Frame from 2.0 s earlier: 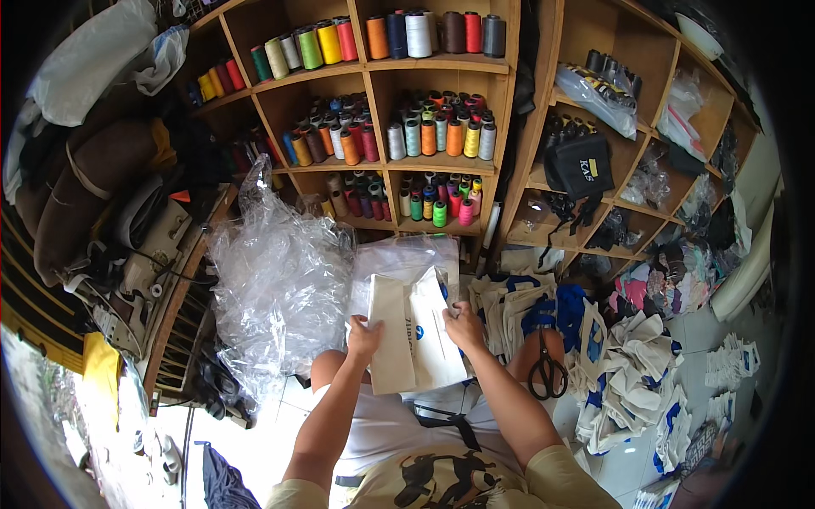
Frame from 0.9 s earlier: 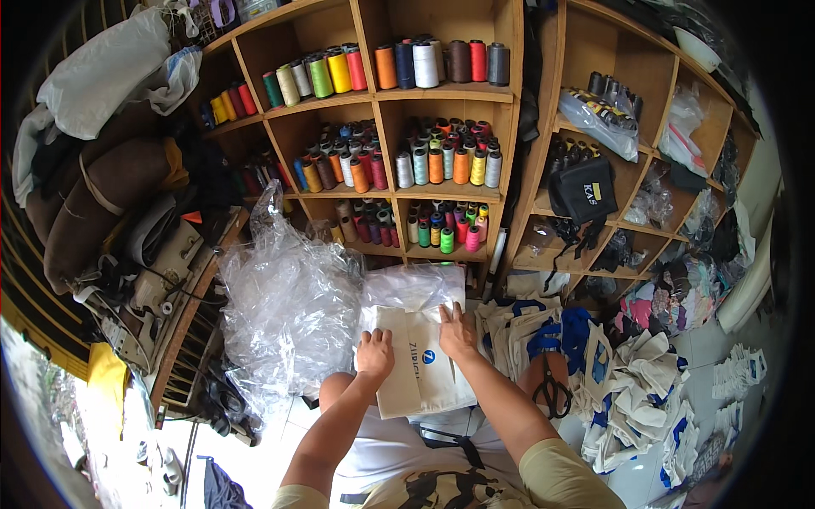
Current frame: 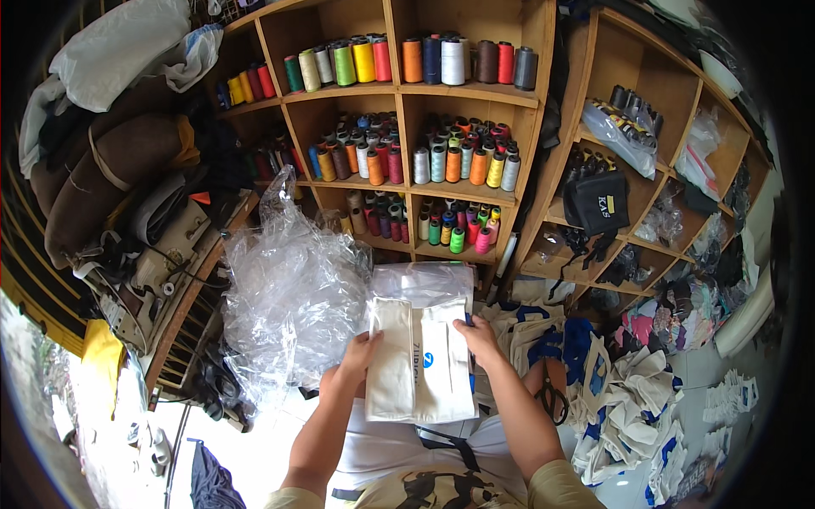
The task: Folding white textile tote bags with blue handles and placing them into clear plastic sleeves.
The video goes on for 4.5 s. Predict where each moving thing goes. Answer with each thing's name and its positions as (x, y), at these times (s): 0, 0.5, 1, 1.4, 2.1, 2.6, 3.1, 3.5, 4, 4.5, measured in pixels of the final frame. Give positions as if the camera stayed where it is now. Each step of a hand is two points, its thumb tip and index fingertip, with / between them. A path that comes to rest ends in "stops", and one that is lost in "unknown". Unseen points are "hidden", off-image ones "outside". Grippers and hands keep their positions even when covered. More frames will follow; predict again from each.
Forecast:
white folded Zurich tote bag: (419, 360) (427, 400) (437, 403) (430, 389) (439, 411) (436, 375) (437, 402) (433, 408) (419, 337) (415, 313)
clear plastic sleeve: (420, 327) (425, 374) (439, 391) (431, 379) (441, 405) (436, 370) (437, 400) (433, 408) (419, 339) (415, 316)
left hand: (378, 330)/(383, 338) (389, 362)/(389, 365) (402, 404)/(404, 405) (399, 405)/(402, 401) (395, 440)/(400, 432) (399, 397)/(408, 380) (398, 403)/(403, 396) (399, 425)/(401, 417) (385, 348)/(386, 346) (372, 332)/(371, 324)
right hand: (454, 321)/(456, 325) (470, 374)/(466, 379) (474, 427)/(476, 429) (464, 410)/(471, 387) (476, 463)/(482, 459) (475, 368)/(472, 373) (473, 418)/(475, 412) (465, 446)/(469, 438) (454, 353)/(455, 347) (452, 342)/(462, 319)

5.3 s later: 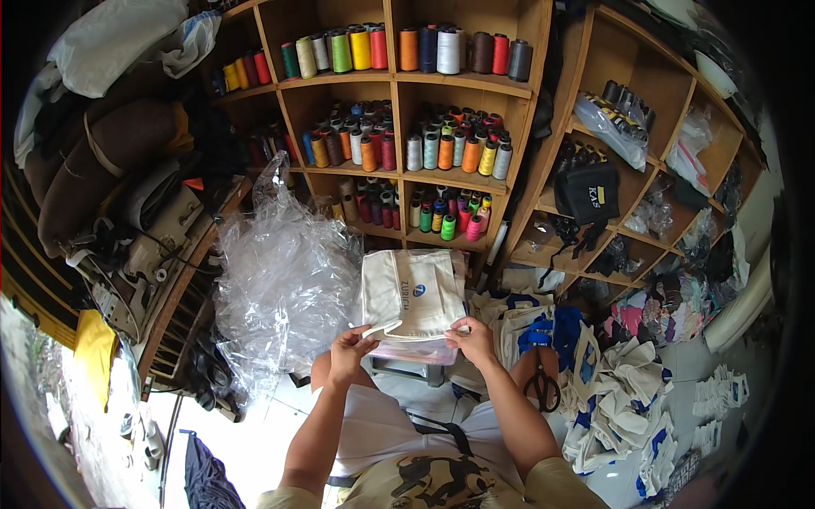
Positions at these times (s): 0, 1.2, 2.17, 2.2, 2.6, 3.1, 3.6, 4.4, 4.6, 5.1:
left hand: (371, 337)/(370, 326) (374, 356)/(366, 343) (390, 345)/(395, 339) (389, 345)/(394, 340) (380, 334)/(385, 331) (382, 344)/(384, 341) (368, 326)/(361, 322) (380, 359)/(393, 340) stops
right hand: (446, 333)/(451, 329) (453, 352)/(457, 347) (400, 336)/(404, 316) (399, 338)/(403, 317) (398, 350)/(401, 324) (403, 353)/(401, 333) (403, 360)/(403, 334) (403, 368)/(404, 337) (411, 374)/(411, 344) (403, 354)/(388, 327)

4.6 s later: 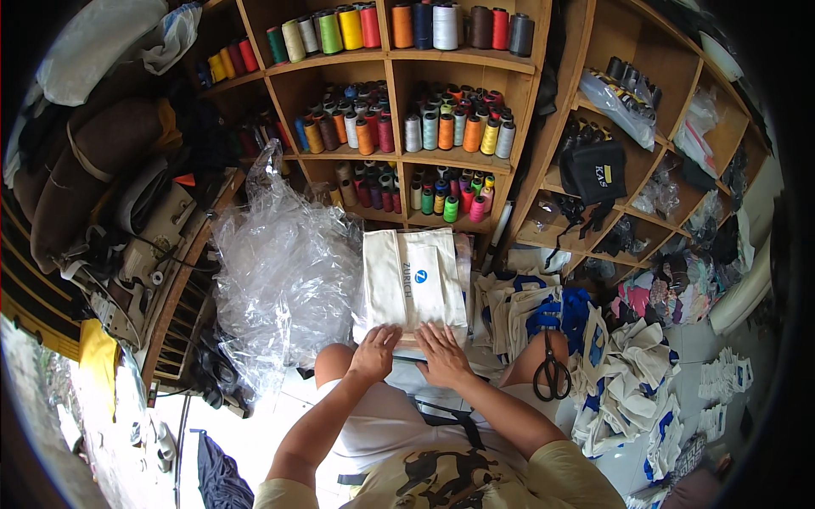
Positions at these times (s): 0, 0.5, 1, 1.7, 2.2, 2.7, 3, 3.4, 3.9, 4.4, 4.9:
left hand: (387, 350)/(399, 329) (387, 352)/(399, 334) (368, 356)/(359, 347) (373, 349)/(371, 346) stops
right hand: (419, 364)/(418, 332) (410, 344)/(394, 316) (406, 352)/(389, 339) (386, 355)/(384, 346) (374, 349)/(378, 346) (376, 358)/(374, 350) (379, 357)/(374, 347) (378, 347)/(378, 343) stops

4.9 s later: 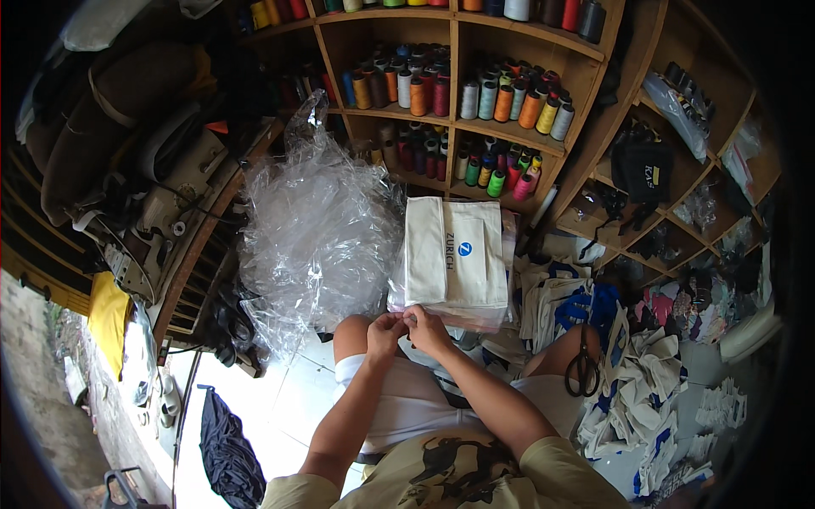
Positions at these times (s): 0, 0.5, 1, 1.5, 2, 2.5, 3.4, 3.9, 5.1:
thin adhesive backing strip: hidden hidden hidden (406, 325) (427, 329) (648, 308) hidden hidden hidden
right hand: (407, 320)/(409, 314) (405, 320)/(408, 314) (412, 323)/(410, 314) (417, 333)/(420, 327) (439, 334)/(445, 333) (693, 330)/(686, 333) (465, 383)/(462, 375) (444, 337)/(440, 319) (439, 325)/(435, 315)

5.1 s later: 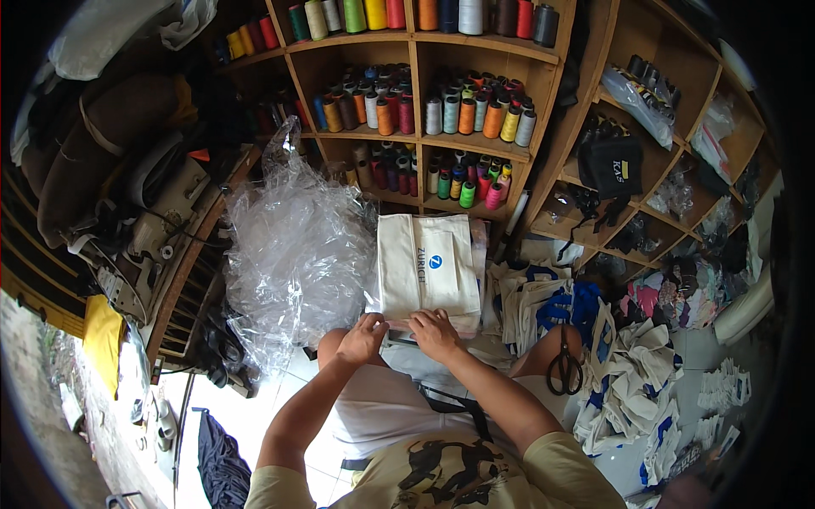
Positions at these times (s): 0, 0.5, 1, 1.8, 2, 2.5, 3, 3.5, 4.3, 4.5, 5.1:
left hand: (379, 338)/(385, 326) (379, 330)/(384, 325) (382, 316)/(384, 316) (382, 322)/(383, 321) (385, 321)/(383, 318) (387, 316)/(386, 319) (416, 337)/(413, 321) (416, 340)/(406, 313) (421, 318)/(425, 311) (427, 316)/(427, 314) (431, 316)/(431, 313)
right hand: (416, 334)/(411, 325) (417, 324)/(417, 322) (414, 317)/(417, 313) (418, 317)/(421, 316) (418, 316)/(421, 313) (415, 314)/(418, 311) (418, 314)/(420, 312) (418, 317)/(418, 312) (430, 321)/(425, 295) (454, 328)/(449, 308) (474, 322)/(473, 319)

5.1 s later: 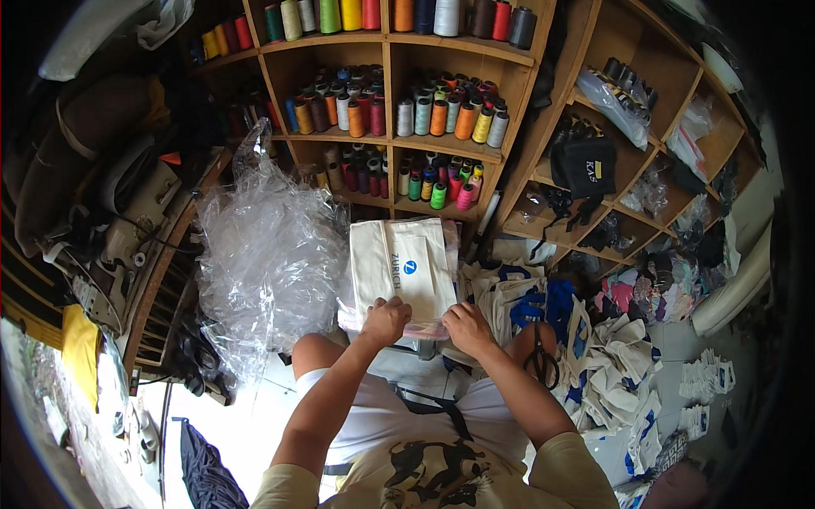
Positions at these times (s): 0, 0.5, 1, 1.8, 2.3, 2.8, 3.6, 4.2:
right hand: (448, 323)/(447, 320) (460, 323)/(457, 315) (460, 326)/(459, 322) (458, 315)/(459, 315) (455, 312)/(458, 313) (456, 312)/(462, 314) (458, 307)/(458, 310) (449, 309)/(455, 315)

